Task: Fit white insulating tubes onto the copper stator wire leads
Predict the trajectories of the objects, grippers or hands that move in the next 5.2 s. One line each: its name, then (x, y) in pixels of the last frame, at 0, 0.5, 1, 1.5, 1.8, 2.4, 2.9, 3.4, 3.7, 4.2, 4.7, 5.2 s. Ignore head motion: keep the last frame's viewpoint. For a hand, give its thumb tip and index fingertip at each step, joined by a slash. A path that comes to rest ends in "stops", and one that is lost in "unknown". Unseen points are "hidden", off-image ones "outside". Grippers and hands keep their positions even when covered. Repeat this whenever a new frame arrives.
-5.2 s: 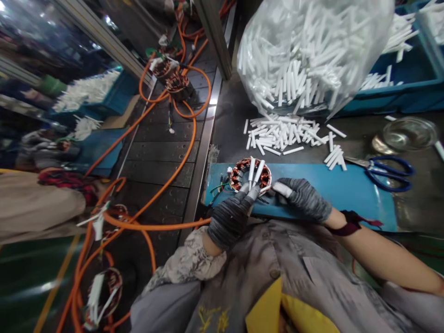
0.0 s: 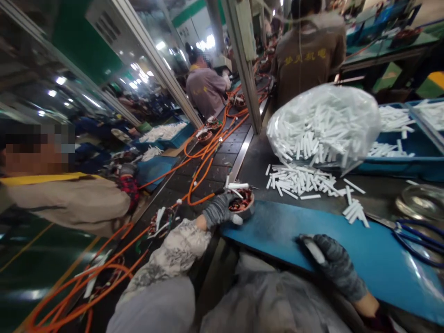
copper-wound stator with orange cable: (240, 199) (292, 225) (291, 229) (288, 229) (288, 230) (287, 230) (286, 230) (288, 231) (285, 229) (289, 231) (287, 231) (284, 231)
left hand: (244, 220)/(245, 200) (284, 238)/(300, 225) (294, 228)/(296, 227) (293, 229)/(294, 224) (293, 231)/(294, 225) (287, 225)/(288, 231) (289, 231)/(285, 232) (307, 237)/(292, 233) (293, 212)/(283, 205) (291, 238)/(297, 228) (285, 230)/(291, 225) (288, 230)/(295, 226)

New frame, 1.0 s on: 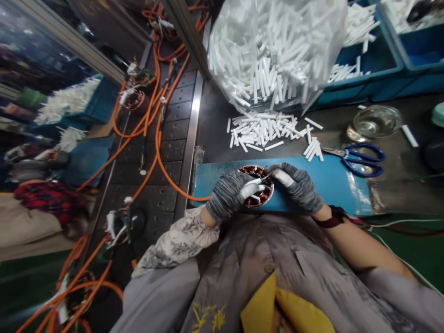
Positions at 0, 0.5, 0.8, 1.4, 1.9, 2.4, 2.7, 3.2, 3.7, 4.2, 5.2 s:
left hand: (258, 185)/(261, 181) (257, 185)/(259, 180) (258, 187)/(259, 180) (250, 184)/(253, 188) (252, 189)/(251, 190) (270, 189)/(258, 189) (256, 168)/(247, 163) (256, 195)/(261, 184) (248, 189)/(255, 182) (252, 188)/(259, 181) (239, 209)/(245, 167)
right hand: (273, 171)/(263, 170) (286, 172)/(282, 162) (275, 182)/(261, 174) (258, 186)/(258, 190) (254, 191)/(252, 190) (285, 187)/(280, 174) (271, 195)/(260, 181) (261, 199)/(256, 193) (259, 194)/(252, 189) (255, 189)/(253, 188) (261, 212)/(254, 210)

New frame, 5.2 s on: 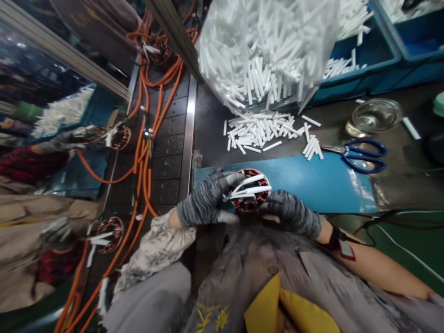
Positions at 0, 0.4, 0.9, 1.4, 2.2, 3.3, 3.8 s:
copper-wound stator with orange cable: (250, 191) (235, 176) (242, 178) (242, 177) (242, 176) (130, 195) (123, 198)
left hand: (239, 213)/(243, 170) (235, 197)/(230, 164) (250, 195)/(246, 171) (250, 193)/(244, 168) (251, 193)/(251, 170) (152, 189)/(116, 174) (211, 161)/(209, 153)
right hand: (262, 214)/(256, 212) (232, 180)/(244, 173) (265, 187)/(262, 188) (305, 149)/(302, 142) (251, 190)/(253, 189) (277, 187)/(273, 184) (278, 184)/(275, 178)

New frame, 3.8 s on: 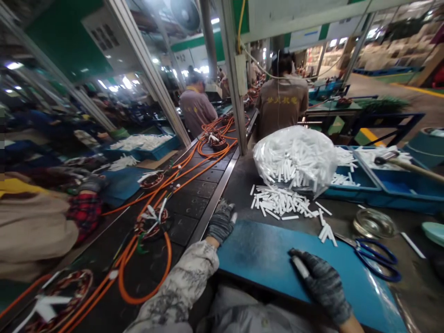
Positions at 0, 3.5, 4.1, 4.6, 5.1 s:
copper-wound stator with orange cable: hidden (221, 217) (247, 227) (250, 238) (258, 246)
left hand: (234, 213)/(233, 205) (233, 220)/(229, 213) (219, 196)/(227, 191) unknown
right hand: (295, 259)/(291, 252) (295, 258)/(289, 251) (284, 256)/(280, 248) (254, 254)/(251, 238) (285, 251)/(281, 232)

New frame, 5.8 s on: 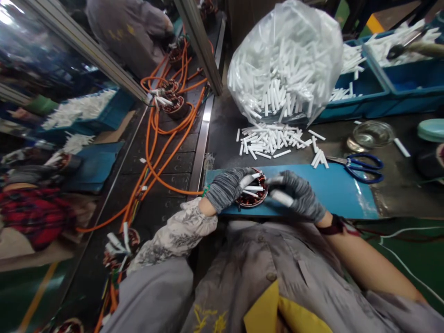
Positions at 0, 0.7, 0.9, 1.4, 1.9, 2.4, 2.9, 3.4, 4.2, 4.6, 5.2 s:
copper-wound stator with orange cable: (251, 188) (251, 188) (250, 187) (251, 187) (249, 188) (249, 188) (249, 187) (251, 188) (245, 181) stops
left hand: (250, 176)/(253, 173) (255, 185)/(254, 181) (262, 187)/(247, 186) (252, 169)/(244, 156) (251, 187)/(258, 179) (253, 190)/(261, 174) (256, 187)/(266, 176) (269, 192)/(267, 180) (246, 200)/(247, 177) (255, 197)/(251, 173) (258, 198)/(253, 175)
right hand: (270, 192)/(262, 184) (260, 180)/(253, 169) (265, 178)/(256, 167) (273, 182)/(265, 176) (262, 189)/(250, 185) (254, 190)/(254, 190) (254, 192)/(253, 193) (269, 184)/(265, 177) (247, 192)/(248, 192) (271, 183)/(268, 192) (297, 175)/(294, 169)

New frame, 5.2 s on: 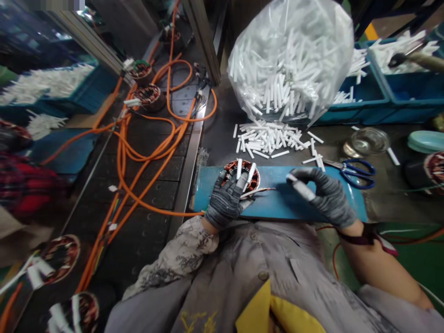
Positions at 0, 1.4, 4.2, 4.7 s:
copper-wound stator with orange cable: (241, 179) (170, 191) hidden hidden
copper-wound stator with orange cable: (148, 97) (148, 97) (122, 133) hidden
white insulating tube: (291, 178) (179, 180) hidden hidden
left hand: (254, 200)/(250, 175) (180, 198)/(155, 176) (162, 124)/(153, 116) unknown
right hand: (296, 179)/(293, 172) (283, 200)/(276, 194) (280, 200)/(271, 195) (280, 201)/(271, 195)

